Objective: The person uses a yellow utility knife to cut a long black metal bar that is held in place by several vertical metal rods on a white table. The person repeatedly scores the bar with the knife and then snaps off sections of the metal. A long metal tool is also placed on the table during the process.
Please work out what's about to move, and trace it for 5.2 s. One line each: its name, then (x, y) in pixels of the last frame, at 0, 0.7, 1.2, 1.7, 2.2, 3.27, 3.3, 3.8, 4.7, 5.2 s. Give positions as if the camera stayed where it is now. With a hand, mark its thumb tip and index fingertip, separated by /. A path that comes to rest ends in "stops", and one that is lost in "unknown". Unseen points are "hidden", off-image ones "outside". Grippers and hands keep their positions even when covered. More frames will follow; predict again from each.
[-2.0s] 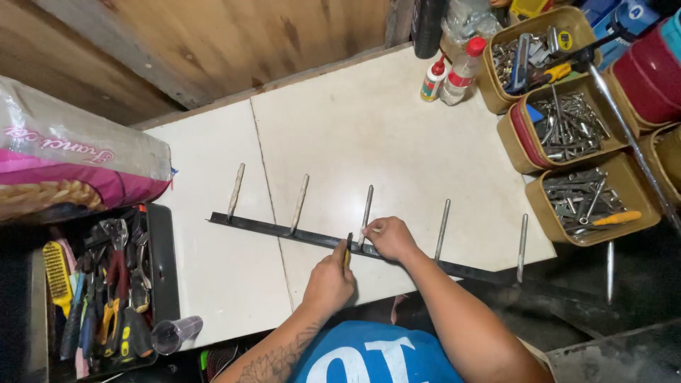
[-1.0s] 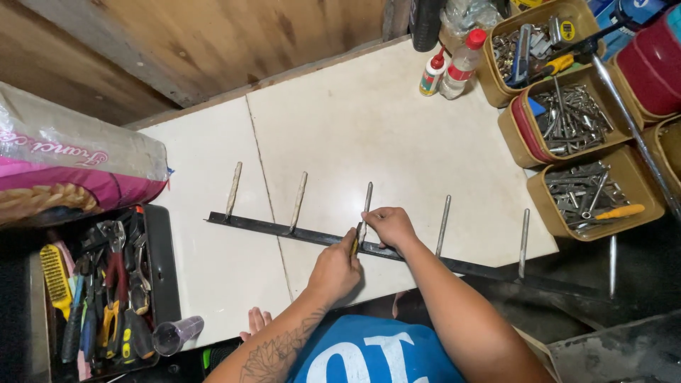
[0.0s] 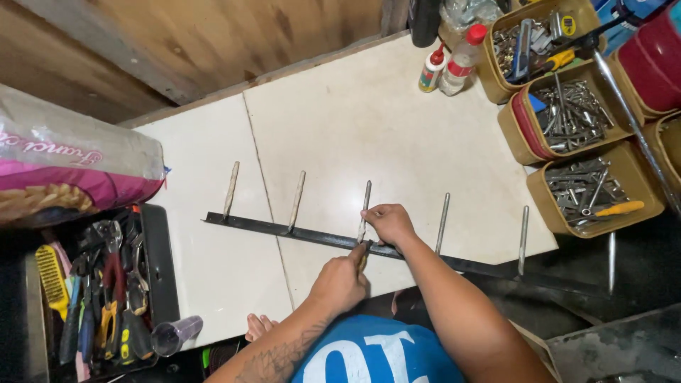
yellow utility knife: (363, 260) (349, 255) (347, 259) (348, 263) (354, 251) (356, 238) (356, 238) (358, 238) (358, 252) (356, 257)
left hand: (361, 276)/(363, 250) (347, 271)/(349, 243) (343, 270)/(347, 247) (346, 276)/(348, 251) (351, 263)/(350, 239) (353, 253)/(353, 230) (353, 253)/(354, 230) (357, 256)/(355, 230) (356, 271)/(352, 242) (355, 281)/(353, 253)

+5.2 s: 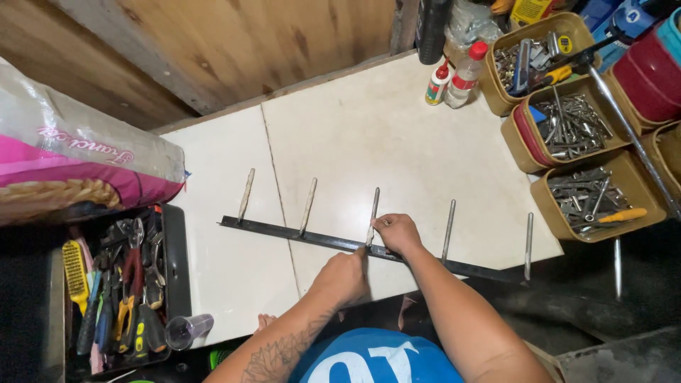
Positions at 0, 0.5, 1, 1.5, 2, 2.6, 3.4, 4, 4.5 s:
yellow utility knife: (364, 259) (347, 242) (351, 246) (349, 247) (358, 246) (360, 249) (356, 251) (352, 240) (353, 254)
left hand: (363, 281)/(361, 256) (352, 252)/(345, 236) (353, 258)/(348, 238) (350, 258)/(345, 239) (354, 261)/(356, 236) (357, 263)/(358, 241) (355, 264)/(353, 243) (352, 254)/(350, 235) (352, 266)/(351, 246)
right hand: (375, 221)/(375, 225) (368, 235)/(373, 234) (376, 232)/(374, 232) (375, 228)/(374, 230) (376, 232)/(374, 231) stops

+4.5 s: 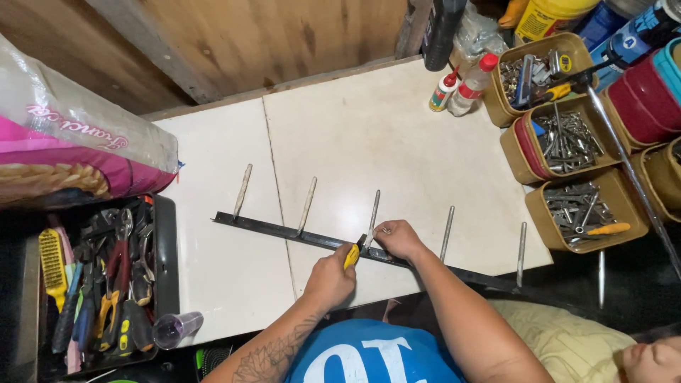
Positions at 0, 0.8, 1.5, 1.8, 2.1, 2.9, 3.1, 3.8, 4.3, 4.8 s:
yellow utility knife: (352, 255) (363, 242) (364, 254) (363, 261) (360, 263) (342, 264) (336, 256) (331, 244) (329, 242) (334, 238)
strip of whitish tape: (370, 237) (372, 236) (371, 237) (371, 237) (372, 237) (363, 237) (357, 231) (362, 222) (388, 222) (385, 237)
left hand: (351, 267)/(350, 247) (357, 262)/(359, 241) (360, 276)/(357, 246) (358, 281)/(356, 252) (356, 281)/(354, 256) (342, 277)/(338, 250) (337, 269)/(331, 246) (331, 256)/(329, 234) (328, 255)/(329, 231) (336, 249)/(330, 230)
right hand: (377, 236)/(373, 235) (374, 225)/(374, 228) (374, 226)/(373, 230) (374, 226)/(373, 228) (374, 228)/(374, 231) (363, 235)/(365, 241) (358, 230)/(359, 232) (363, 223)/(362, 227) (387, 213)/(382, 210) (377, 224)/(377, 233)

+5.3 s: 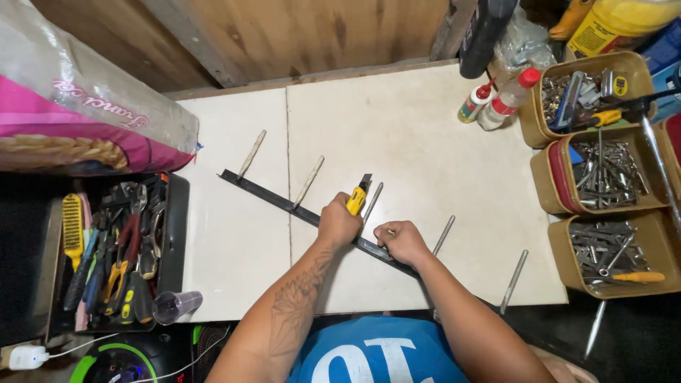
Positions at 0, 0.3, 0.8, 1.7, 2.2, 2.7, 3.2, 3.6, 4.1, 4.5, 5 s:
yellow utility knife: (356, 199) (355, 199) (352, 200) (349, 203) (336, 190) (357, 188) (353, 201) (351, 203) (353, 199) (356, 194) (365, 191)
black metal bar with rods: (372, 249) (372, 249) (370, 250) (369, 253) (364, 256) (363, 262) stops
strip of whitish tape: (386, 234) (389, 233) (393, 224) (378, 213) (374, 219) (363, 233) (354, 242) (352, 246) (355, 246) (353, 252) (356, 255)
left hand: (357, 219)/(353, 203) (357, 221)/(354, 206) (355, 221)/(353, 207) (352, 221)/(346, 209) (350, 203)/(343, 198) (360, 209)/(352, 191) (356, 224)/(352, 202) (354, 227)/(349, 203) (355, 220)/(350, 198) (357, 214)/(351, 193) (365, 209)/(358, 190)
right hand: (379, 234)/(376, 234) (381, 235)/(374, 231) (377, 218)/(378, 218) (365, 210)/(365, 210) (363, 226)/(359, 220) (364, 232)/(358, 231) (357, 244)/(353, 245) (355, 247)/(350, 243) (353, 249)/(355, 248) (358, 255)/(359, 253) (362, 258)/(364, 260)

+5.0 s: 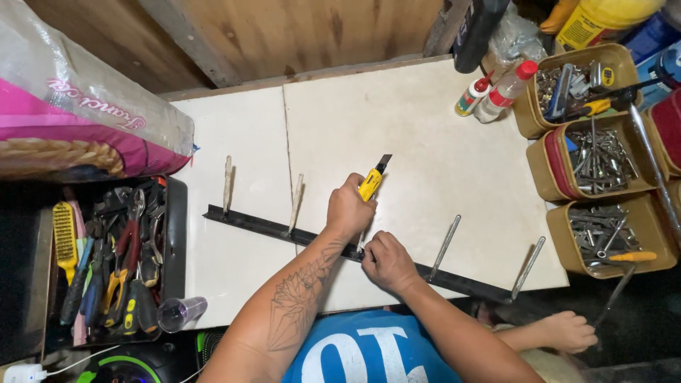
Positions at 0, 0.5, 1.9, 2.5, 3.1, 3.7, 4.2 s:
yellow utility knife: (371, 184) (373, 184) (360, 181) (350, 165) (332, 158) (335, 197) (331, 195)
black metal bar with rods: (369, 260) (370, 259) (365, 256) (356, 242) (351, 235) stops
strip of whitish tape: (363, 249) (364, 251) (369, 238) (382, 237) (392, 234) (390, 240) (388, 242)
left hand: (372, 202)/(364, 184) (375, 202)/(367, 185) (362, 200)/(353, 184) (355, 183)/(343, 170) (338, 173)/(326, 161) (338, 221)/(330, 201) (331, 219)/(329, 199)
right hand: (369, 251)/(371, 253) (369, 261)/(372, 260) (377, 244)/(380, 243) (384, 236)/(383, 234) (382, 233)/(383, 244) (373, 228)/(382, 246) (372, 237)/(383, 249)

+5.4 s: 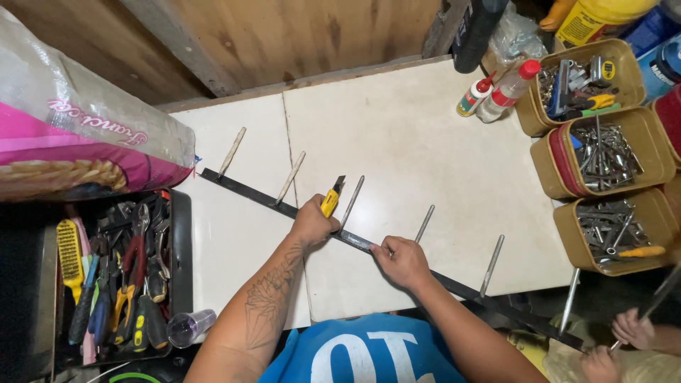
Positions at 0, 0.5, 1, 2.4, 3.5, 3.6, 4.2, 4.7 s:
yellow utility knife: (331, 201) (328, 198) (316, 195) (328, 191) (336, 200) (337, 199) (340, 196) (325, 193)
strip of whitish tape: (386, 252) (385, 252) (386, 252) hidden hidden hidden hidden (381, 233)
left hand: (333, 226)/(331, 207) (330, 220)/(325, 206) (326, 213)/(319, 203) (330, 205)/(325, 193) (337, 216)/(335, 208) (336, 216)/(335, 206) (340, 215)/(335, 201) (339, 213)/(331, 195)
right hand: (374, 247)/(388, 259) (373, 247)/(388, 259) (372, 249)/(388, 259) (386, 266)/(384, 255) (378, 269)/(384, 256) (378, 270)/(384, 257) (374, 274)/(382, 258) (363, 235)/(362, 229)

